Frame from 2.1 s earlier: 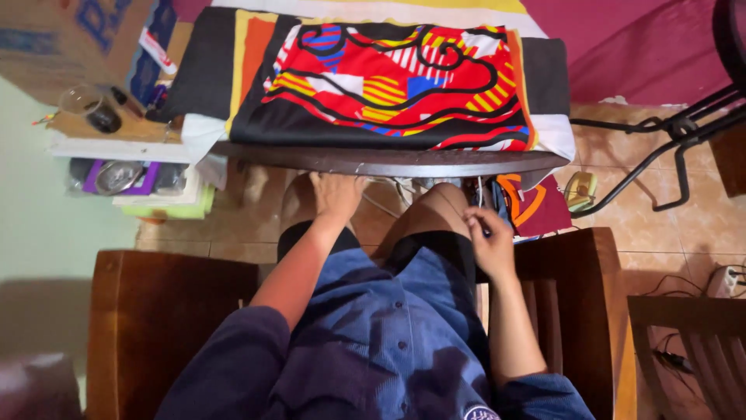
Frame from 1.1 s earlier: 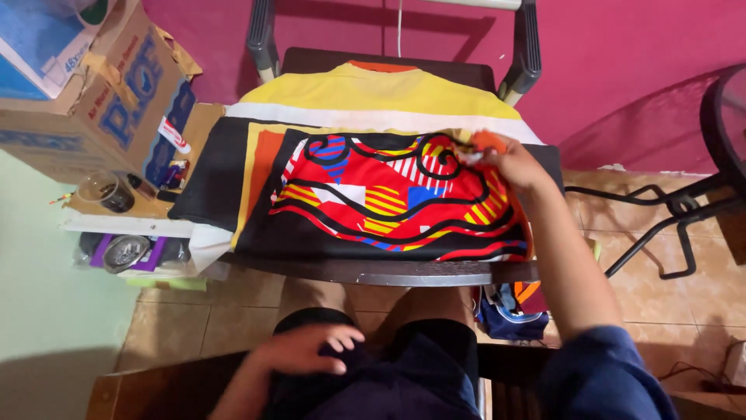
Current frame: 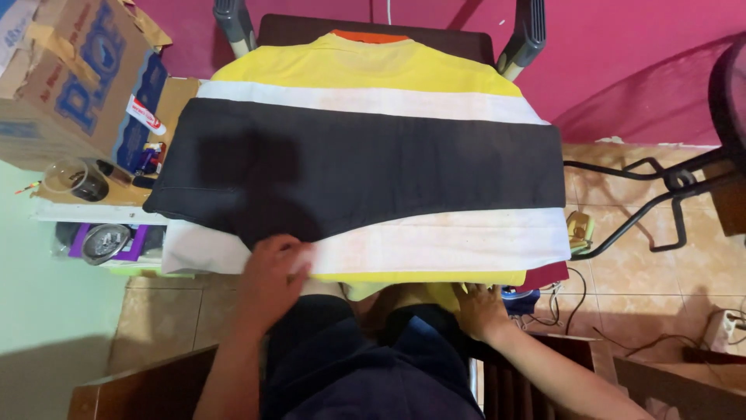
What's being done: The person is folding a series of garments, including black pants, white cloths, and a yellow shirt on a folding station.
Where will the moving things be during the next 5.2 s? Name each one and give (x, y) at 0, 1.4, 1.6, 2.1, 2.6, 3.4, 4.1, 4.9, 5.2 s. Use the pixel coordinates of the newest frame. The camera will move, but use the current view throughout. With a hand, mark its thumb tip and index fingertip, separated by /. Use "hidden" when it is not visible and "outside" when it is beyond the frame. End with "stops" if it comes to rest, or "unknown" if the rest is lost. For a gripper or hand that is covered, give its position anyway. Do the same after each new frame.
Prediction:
black pants: (350, 166) (374, 170) (345, 170) (329, 178) (331, 178) (329, 179) (328, 174) (290, 176) (289, 172)
left hand: (309, 266)/(310, 249) (233, 159)/(217, 140) (350, 174)/(351, 147) (415, 206)/(414, 178) (404, 213)/(408, 203) (425, 205)/(417, 182) (438, 188)/(427, 154) (287, 167)/(271, 141) (277, 171)/(258, 146)
right hand: (455, 312)/(452, 281) (627, 150)/(648, 132) (530, 138)/(537, 111) (498, 218)/(498, 179) (511, 221)/(500, 203) (507, 211)/(502, 195) (491, 175)/(518, 159) (342, 212)/(350, 166) (344, 214)/(351, 183)

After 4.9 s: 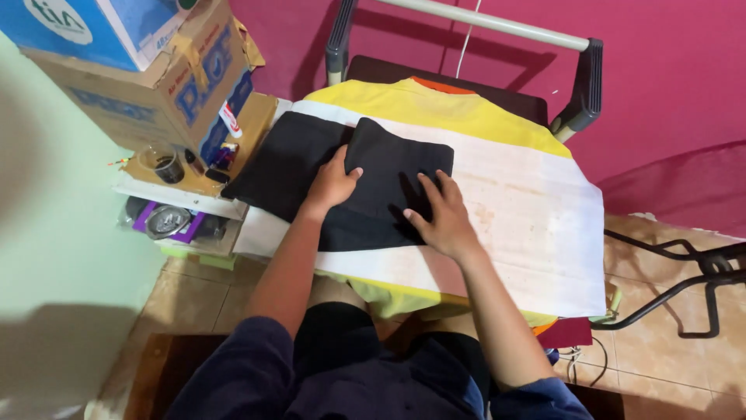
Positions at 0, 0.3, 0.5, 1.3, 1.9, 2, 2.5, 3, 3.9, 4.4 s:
black pants: (356, 181) (355, 178) (353, 176) (355, 179) (347, 177) (345, 175) (364, 135) (466, 231) (400, 216) (401, 226)
left hand: (361, 169)/(350, 147) (353, 171)/(341, 148) (354, 176)/(340, 135) (371, 165)/(354, 137) (201, 161)/(227, 172) (219, 159)/(234, 168) (205, 133)/(216, 115) (343, 227)/(334, 195) (362, 215)/(342, 183) (393, 197)/(384, 167)
right hand: (407, 213)/(420, 176) (404, 217)/(413, 192) (404, 214)/(412, 194) (397, 200)/(411, 177) (422, 179)/(428, 171) (427, 183)/(431, 165) (510, 145)/(508, 111) (585, 238)/(582, 224) (435, 247)/(447, 214) (420, 205)/(431, 181)

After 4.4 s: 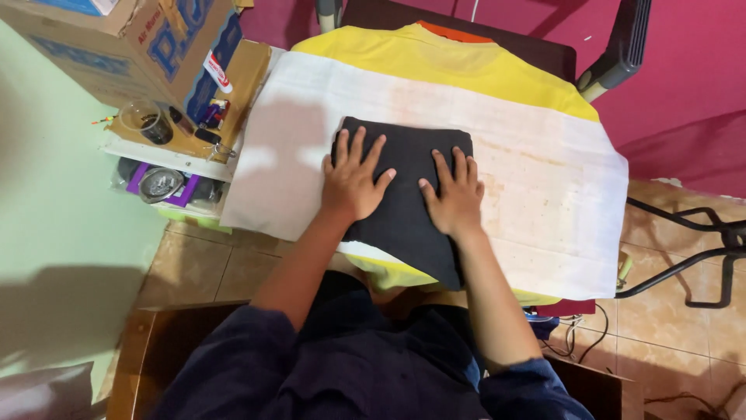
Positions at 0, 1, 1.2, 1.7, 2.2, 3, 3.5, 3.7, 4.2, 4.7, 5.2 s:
black pants: (404, 196) (591, 159) outside (686, 327) (575, 295) stops
white drawstring cloth: (484, 175) (484, 175) (484, 175) (484, 175) (484, 175) (463, 191) (422, 188) (421, 190) (432, 204) (496, 226) (492, 210)
left hand: (392, 173)/(382, 138) (352, 175)/(340, 145) (361, 174)/(349, 146) (359, 173)/(348, 148) (357, 175)/(344, 148) (222, 194)/(227, 205) (245, 214)/(264, 214) (214, 221)/(223, 219) (152, 183)/(171, 171) (334, 79)/(331, 77) (462, 174)/(460, 162)
right hand: (422, 182)/(435, 155) (655, 195)/(693, 164) outside (711, 350)/outside (648, 339)/(639, 332) (589, 266)/(565, 274) (590, 282)/(577, 279) (601, 281)/(589, 280) (635, 291)/(630, 287) (709, 160)/(736, 153) (470, 180)/(481, 164)

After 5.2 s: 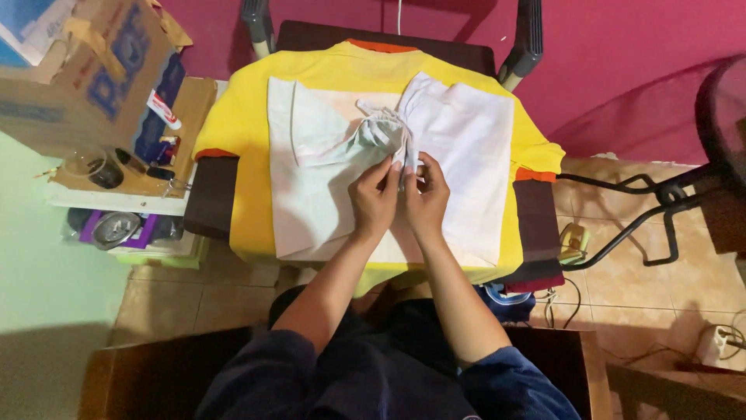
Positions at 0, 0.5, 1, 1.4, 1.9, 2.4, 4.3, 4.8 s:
white drawstring cloth: (390, 169) (392, 171) (388, 175) (398, 178) (390, 177) (392, 175) hidden (406, 124)
left hand: (398, 163)/(394, 153) (399, 184)/(408, 177) (323, 167)/(326, 138) (310, 95)/(304, 87) (396, 97)/(408, 87) (397, 101)/(407, 96) unknown
right hand: (408, 169)/(415, 153) (402, 192)/(414, 173) (434, 200)/(439, 193) (456, 222)/(462, 216) stops

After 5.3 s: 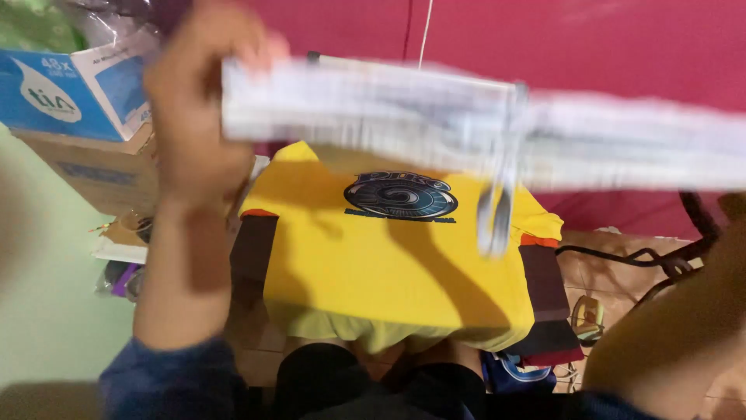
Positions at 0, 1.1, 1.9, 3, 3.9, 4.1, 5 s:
white drawstring cloth: (478, 126) (400, 257) (401, 260) (400, 224) stops
right hand: (729, 244)/(733, 225) (470, 211)/(472, 207) (486, 215)/(483, 207) (402, 282)/(398, 260) (487, 284)/(484, 278) (491, 276)/(487, 270) (419, 277)/(417, 248)

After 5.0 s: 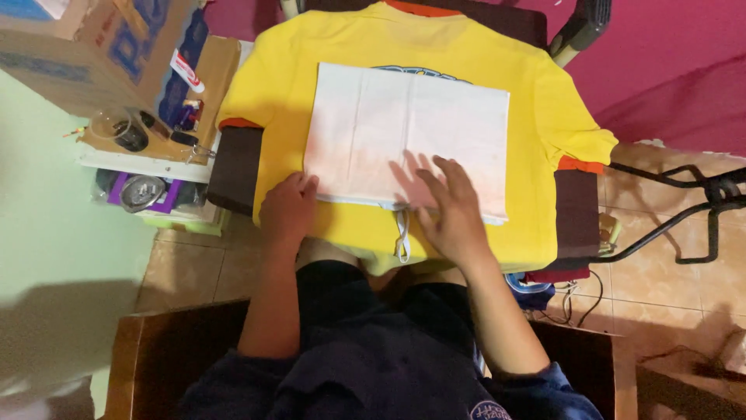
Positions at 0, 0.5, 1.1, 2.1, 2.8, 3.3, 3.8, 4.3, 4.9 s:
white drawstring cloth: (408, 142) (416, 139) (435, 136) (439, 142) (448, 132) (454, 137) (466, 142) (466, 141) (451, 137)
left hand: (319, 180)/(304, 177) (340, 166)/(327, 151) (401, 160)/(398, 142) (398, 169)/(402, 149) (419, 175)/(417, 157) (463, 172)/(467, 158) (440, 152)/(437, 136) (443, 154)/(441, 138) (463, 178)/(468, 165)
right hand: (422, 207)/(421, 173) (371, 208)/(385, 168) (417, 110)/(411, 88) (356, 125)/(367, 64) (458, 57)/(462, 1) (490, 74)/(506, 51) (405, 225)/(414, 179) (390, 237)/(413, 193) (495, 97)/(483, 100)

